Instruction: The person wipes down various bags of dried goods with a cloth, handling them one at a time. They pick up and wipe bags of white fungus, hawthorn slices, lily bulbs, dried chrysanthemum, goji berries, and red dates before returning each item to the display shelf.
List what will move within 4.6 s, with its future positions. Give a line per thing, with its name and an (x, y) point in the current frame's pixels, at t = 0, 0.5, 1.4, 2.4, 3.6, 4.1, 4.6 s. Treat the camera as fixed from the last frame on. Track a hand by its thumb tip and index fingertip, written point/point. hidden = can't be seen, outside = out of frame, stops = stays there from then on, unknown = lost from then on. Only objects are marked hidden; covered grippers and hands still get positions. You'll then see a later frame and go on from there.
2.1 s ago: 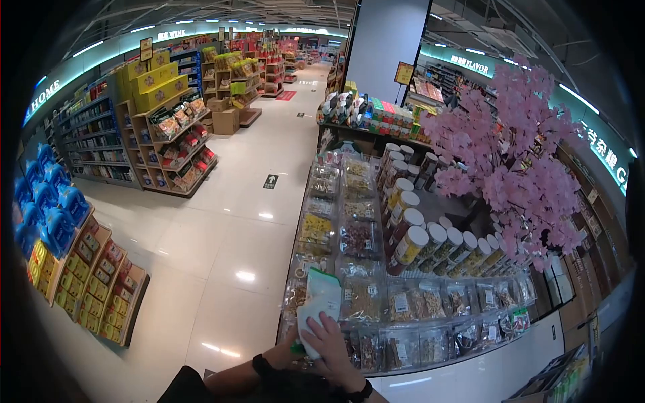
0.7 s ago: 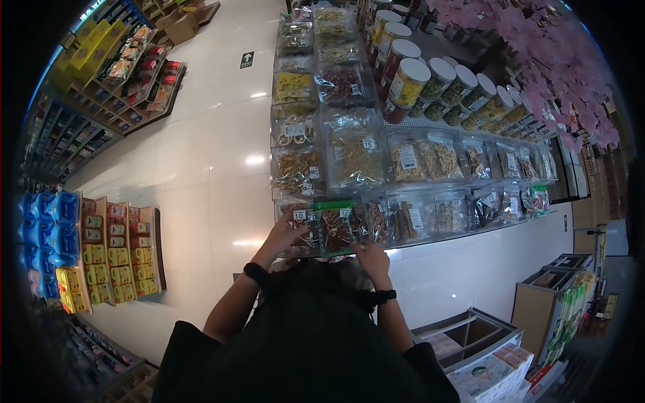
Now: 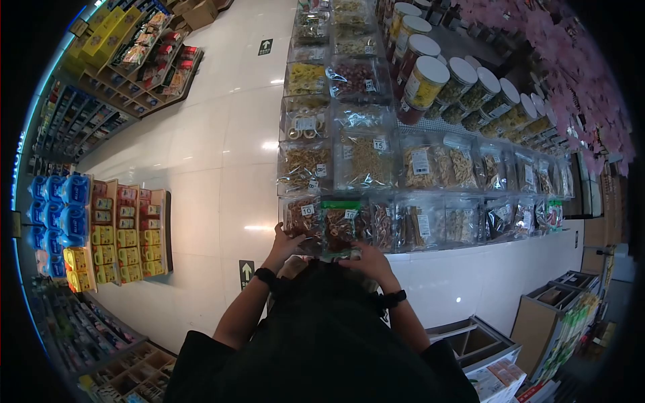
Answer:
white cloth: (350, 264) (355, 263) (232, 223) (288, 237) (286, 218) (301, 213) (296, 238)
bag of reddish hawthorn slices: (302, 225) (308, 222) (245, 199) (261, 205) (273, 206) (287, 215) (291, 227)
left hand: (303, 234)/(287, 223) (306, 230)/(305, 232) (235, 228)/(244, 196) (234, 218)/(244, 174) (236, 213)/(288, 207) (270, 214)/(299, 205) (291, 228)/(292, 208)
right hand: (345, 260)/(354, 245) (353, 266)/(356, 259) (238, 246)/(229, 222) (284, 227)/(288, 216) (262, 240)/(264, 215) (274, 236)/(288, 208) (288, 252)/(296, 231)

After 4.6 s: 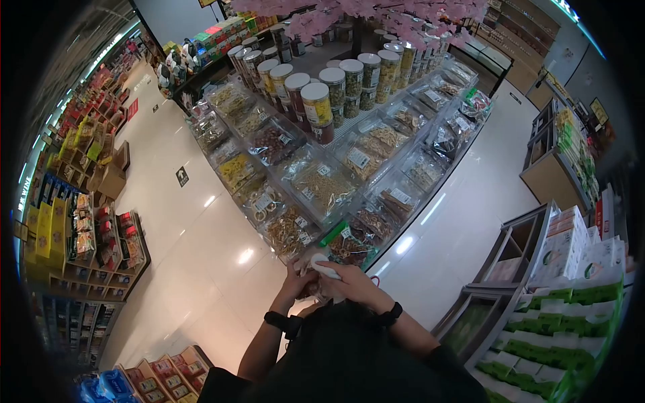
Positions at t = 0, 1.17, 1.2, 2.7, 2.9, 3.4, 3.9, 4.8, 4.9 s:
white cloth: (324, 266) (322, 281) (321, 280) (283, 230) (280, 227) (203, 215) (175, 197) (169, 298) (185, 309)
bag of tan dried strips: (287, 233) (287, 233) (287, 233) (284, 224) (283, 221) (216, 213) (216, 222) (183, 261) (180, 271)
left hand: (315, 270)/(303, 260) (276, 309)/(265, 294) (271, 309)/(261, 294) (213, 228)/(219, 219) (214, 215)/(221, 207) (201, 201)/(217, 201) (191, 211)/(201, 214) (160, 247)/(173, 243) (158, 258)/(170, 255)
right hand: (327, 280)/(319, 262) (322, 282)/(324, 275) (321, 282)/(324, 276) (284, 227)/(290, 229) (281, 225)/(288, 227) (203, 212)/(212, 206) (171, 214)/(173, 197) (168, 308)/(166, 296) (177, 312)/(186, 308)

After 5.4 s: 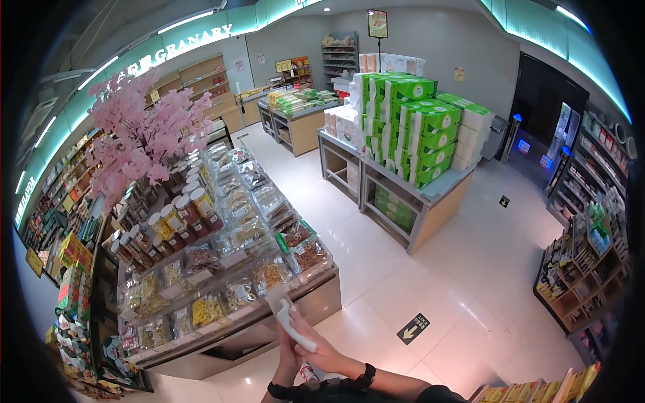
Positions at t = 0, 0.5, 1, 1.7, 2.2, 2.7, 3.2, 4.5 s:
white cloth: (293, 326) (298, 330) (321, 318) (291, 340) (279, 324) (262, 296) (277, 281) (259, 277)
bag of tan dried strips: (284, 312) (303, 319) (319, 326) (289, 316) (265, 296) (254, 285) (266, 273) (267, 274)
bag of white dried rings: (240, 293) (240, 293) (240, 293) (240, 293) (240, 293) (240, 293) (240, 293) (221, 287)
left hand: (287, 329)/(284, 310) (297, 337)/(308, 321) (299, 343)/(308, 324) (273, 326)/(285, 313) (258, 299)/(243, 284) (243, 288)/(233, 282) (256, 283)/(245, 274) (216, 292)/(217, 295)
right hand: (296, 344)/(291, 321) (304, 345)/(295, 325) (316, 333)/(312, 316) (293, 353)/(284, 335) (275, 315)/(271, 312) (258, 280)/(261, 282) (277, 273)/(279, 274) (258, 278)/(262, 277)

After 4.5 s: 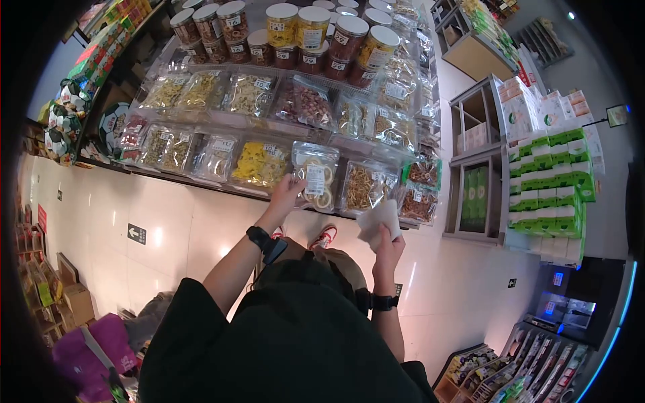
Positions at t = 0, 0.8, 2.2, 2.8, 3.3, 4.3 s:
white cloth: (380, 223) (291, 189) (371, 214) (364, 213) (365, 215) (366, 198)
bag of white dried rings: (314, 176) (291, 187) (330, 174) (346, 177) (353, 177) (349, 186)
left hand: (305, 182)/(301, 182) (277, 201)/(289, 187) (333, 201)/(348, 151) (361, 224)/(366, 173) (373, 233)/(383, 198) (361, 229)/(347, 178)
right hand: (381, 227)/(382, 222) (290, 215)/(292, 185) (345, 236)/(375, 203) (346, 241)/(365, 209) (343, 242)/(361, 208) (362, 211)/(363, 188)

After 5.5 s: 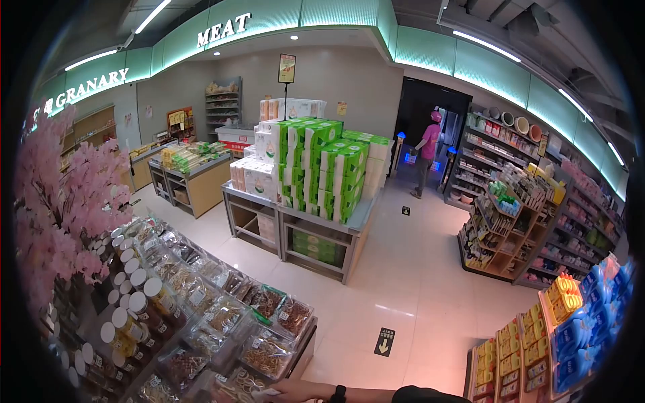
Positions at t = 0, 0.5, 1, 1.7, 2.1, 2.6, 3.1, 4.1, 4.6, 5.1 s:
white cloth: (264, 394) (269, 385) (278, 354) (273, 337) (256, 357) (274, 397) outside hidden hidden hidden
bag of white dried rings: (234, 390) (242, 390) (239, 380) (244, 382) stops
left hand: (272, 392)/(245, 379) (259, 397)/(243, 389) (251, 376)/(231, 373) (256, 384)/(245, 384) outside outside outside unknown
right hand: (273, 398)/(265, 394) (268, 380)/(264, 379) (276, 350)/(273, 351) (271, 332)/(268, 333) (253, 352)/(249, 352) (271, 392)/(270, 390) outside unknown

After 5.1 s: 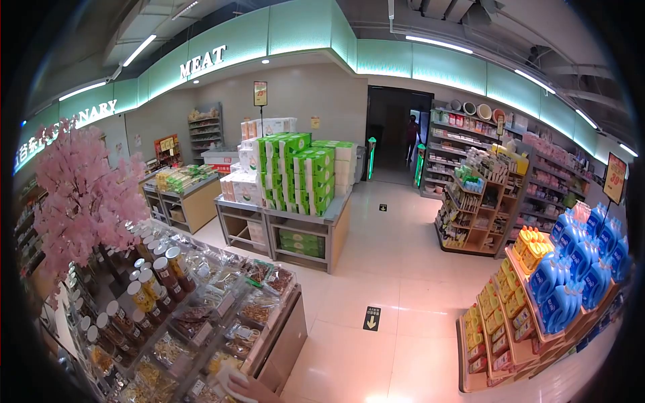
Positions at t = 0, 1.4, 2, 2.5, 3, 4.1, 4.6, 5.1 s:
white cloth: (231, 381) hidden (270, 327) (253, 327) (225, 340) (238, 334) (242, 333) (235, 343)
bag of yellow dried chrysanthemum: (222, 388) hidden hidden (251, 348) (219, 348) (223, 364) stops

